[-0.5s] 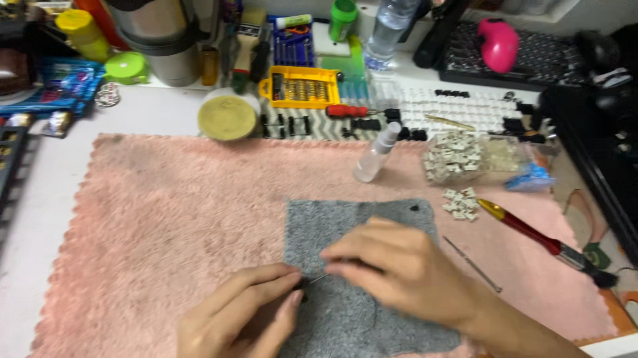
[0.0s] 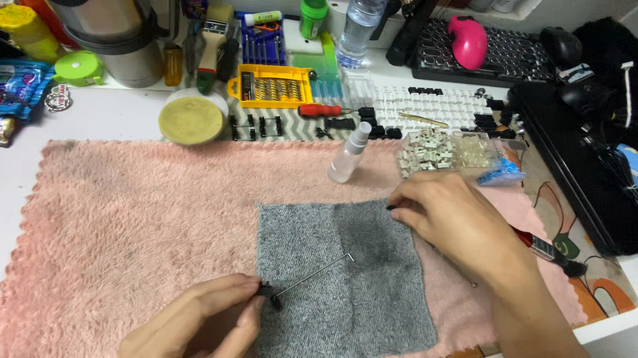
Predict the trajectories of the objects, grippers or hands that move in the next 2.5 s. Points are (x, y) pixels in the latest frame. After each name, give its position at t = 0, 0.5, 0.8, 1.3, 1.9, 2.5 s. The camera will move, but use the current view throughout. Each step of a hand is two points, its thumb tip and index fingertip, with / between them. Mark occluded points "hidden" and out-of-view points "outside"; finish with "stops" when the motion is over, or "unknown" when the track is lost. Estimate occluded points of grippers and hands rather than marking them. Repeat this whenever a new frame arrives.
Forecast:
metal stabilizer wire with black housing: (302, 281) (286, 293) (273, 305) (275, 310) (277, 321) hidden
small black plastic stabilizer piece: (391, 207) (334, 259) (281, 309) (283, 314) (276, 325) hidden
left hand: (259, 296)/(259, 286) (262, 313)/(246, 320) (265, 323)/(258, 300) (267, 335)/(254, 288) (271, 342)/(259, 294) (257, 329)/(262, 312)
right hand: (394, 215)/(391, 207) (326, 277)/(321, 268) (293, 314)/(292, 301) (298, 320)/(298, 309) (298, 328)/(289, 317) (291, 327)/(280, 301)

